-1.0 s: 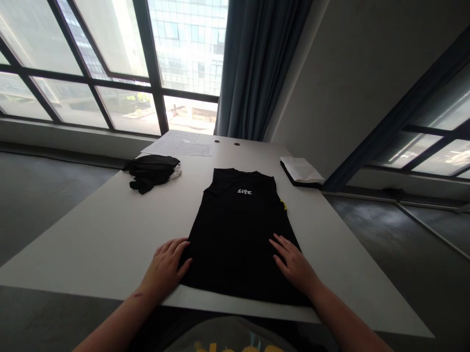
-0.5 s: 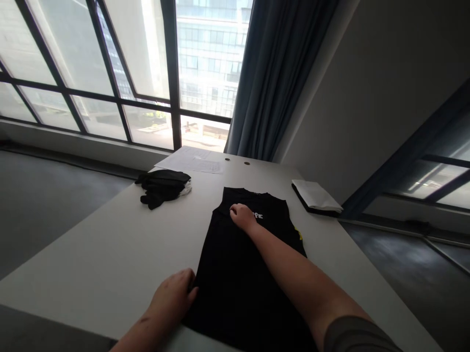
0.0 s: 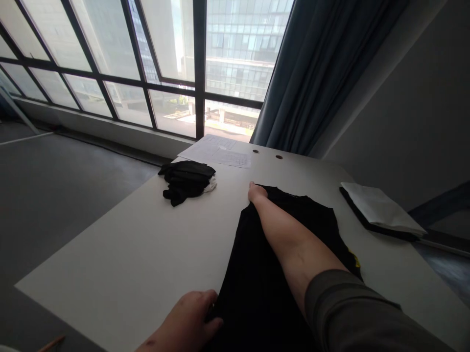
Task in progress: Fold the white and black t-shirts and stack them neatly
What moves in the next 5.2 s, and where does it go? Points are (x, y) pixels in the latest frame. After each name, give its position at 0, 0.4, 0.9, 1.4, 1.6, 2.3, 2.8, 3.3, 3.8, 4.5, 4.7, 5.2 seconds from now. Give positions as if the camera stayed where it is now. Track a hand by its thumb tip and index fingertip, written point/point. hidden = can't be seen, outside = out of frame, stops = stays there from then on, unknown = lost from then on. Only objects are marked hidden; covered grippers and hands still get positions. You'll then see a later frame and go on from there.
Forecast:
black sleeveless t-shirt with white and yellow print: (273, 262) (271, 260) (287, 264) (288, 266) (288, 263) (286, 261) (275, 259) (279, 259) (283, 256) (286, 268) (286, 271) (277, 270)
left hand: (214, 321)/(215, 313) (213, 307)/(216, 307) outside/(293, 340) (301, 347)/(299, 317) outside outside outside (282, 351)/(287, 350) (283, 343)/(299, 324) outside outside (276, 217)/(274, 213)

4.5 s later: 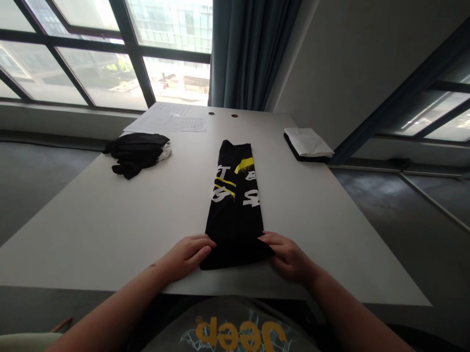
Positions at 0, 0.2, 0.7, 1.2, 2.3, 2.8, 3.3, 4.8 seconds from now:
left hand: (209, 249)/(217, 253) (215, 254)/(218, 257) (226, 167)/(226, 164) (219, 153)/(217, 157) (219, 139)/(218, 139) (227, 170)/(223, 163) (216, 175)/(213, 176) (239, 239)/(250, 219)
right hand: (269, 258)/(257, 256) (270, 260)/(260, 258) (238, 206)/(231, 203) (241, 161)/(242, 156) (239, 159)/(239, 155) (240, 158)/(240, 157) (238, 186)/(241, 184) (234, 163)/(237, 160)

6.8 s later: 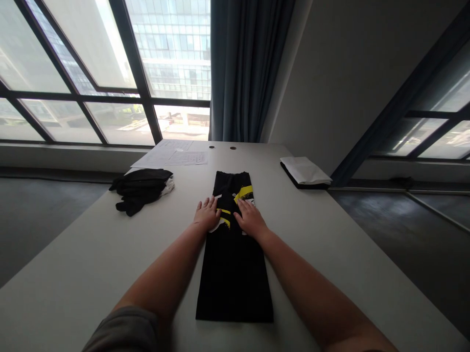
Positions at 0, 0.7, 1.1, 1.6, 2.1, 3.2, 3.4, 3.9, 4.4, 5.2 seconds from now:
black sleeveless t-shirt with white and yellow print: (234, 235) (234, 234) (236, 238) (235, 241) (235, 242) (236, 243) (239, 257) (238, 247) (238, 245) (238, 242)
left hand: (221, 210)/(217, 200) (226, 251)/(230, 231) (208, 320)/(222, 301) (194, 321)/(202, 321) (214, 319)/(223, 318) (197, 318)/(230, 305) (199, 318)/(221, 308) (211, 256)/(207, 255) (208, 252)/(206, 244) (220, 217)/(221, 209)
right hand: (234, 215)/(236, 201) (235, 233)/(231, 218) (267, 323)/(251, 308) (281, 320)/(270, 318) (265, 317)/(248, 308) (276, 314)/(251, 305) (278, 326)/(263, 318) (268, 260)/(264, 250) (258, 277)/(249, 262) (258, 227)/(254, 217)

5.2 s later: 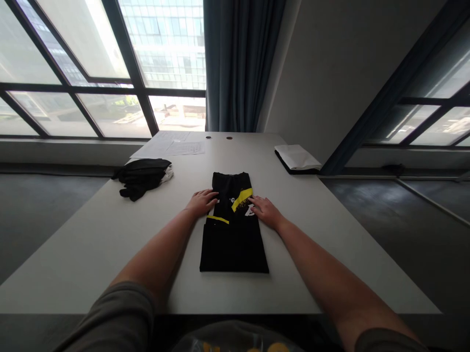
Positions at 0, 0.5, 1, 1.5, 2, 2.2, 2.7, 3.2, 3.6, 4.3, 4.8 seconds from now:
left hand: (216, 199)/(218, 193) (218, 177)/(218, 170) (217, 172)/(216, 169) (217, 199)/(220, 197) (227, 199)/(221, 185) (219, 201)/(212, 187) (217, 222)/(219, 204) (208, 249)/(226, 242) (213, 246)/(223, 243) (215, 196)/(213, 194) (228, 214)/(227, 201)
right hand: (252, 208)/(248, 199) (243, 178)/(241, 172) (242, 171)/(244, 160) (254, 193)/(244, 192) (239, 199)/(240, 186) (244, 198)/(244, 187) (251, 205)/(249, 204) (268, 245)/(250, 235) (268, 245)/(262, 244) (254, 196)/(253, 195) (237, 213)/(241, 199)

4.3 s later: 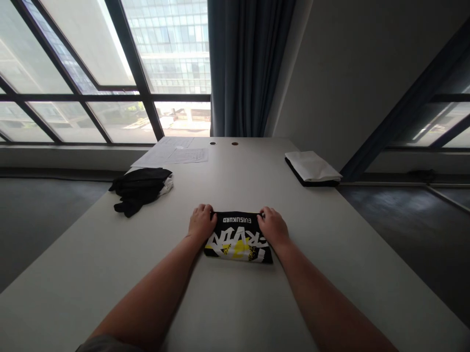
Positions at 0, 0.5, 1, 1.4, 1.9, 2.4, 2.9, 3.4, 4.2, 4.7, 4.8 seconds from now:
black sleeveless t-shirt with white and yellow print: (238, 237) (237, 238) (238, 243) (238, 245) (233, 243) (237, 239) (245, 219) stops
left hand: (215, 214)/(214, 211) (230, 236)/(229, 219) (230, 221)/(226, 218) (240, 221)/(237, 220) (233, 215)/(228, 220) (216, 208)/(212, 213) (243, 226)/(246, 213) (230, 217)/(227, 205) (243, 226)/(243, 213) (248, 233)/(253, 220) (247, 230)/(252, 218)
right hand: (261, 214)/(260, 212) (241, 234)/(245, 217) (251, 221)/(249, 212) (253, 219)/(251, 216) (248, 233)/(241, 219) (252, 230)/(244, 216) (261, 218)/(258, 204) (260, 218)/(256, 206) stops

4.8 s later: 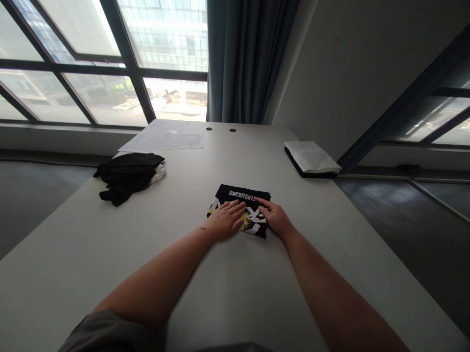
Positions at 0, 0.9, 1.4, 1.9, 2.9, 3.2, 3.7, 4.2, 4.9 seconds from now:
black sleeveless t-shirt with white and yellow print: (241, 210) (243, 211) (259, 208) (296, 184) (311, 155) stops
left hand: (244, 221)/(249, 209) (233, 209)/(230, 196) (233, 213)/(231, 199) (234, 215)/(234, 202) (233, 208)/(234, 201) (233, 208)/(234, 202) (195, 191)/(193, 178) (144, 179)/(132, 174) (147, 170)/(136, 160)
right hand: (259, 206)/(253, 198) (257, 208)/(252, 198) (280, 204)/(274, 193) (300, 171)/(286, 168) (316, 164)/(324, 160) (313, 170)/(318, 166) (263, 202)/(266, 193) (210, 256)/(204, 235) (215, 253)/(208, 242)

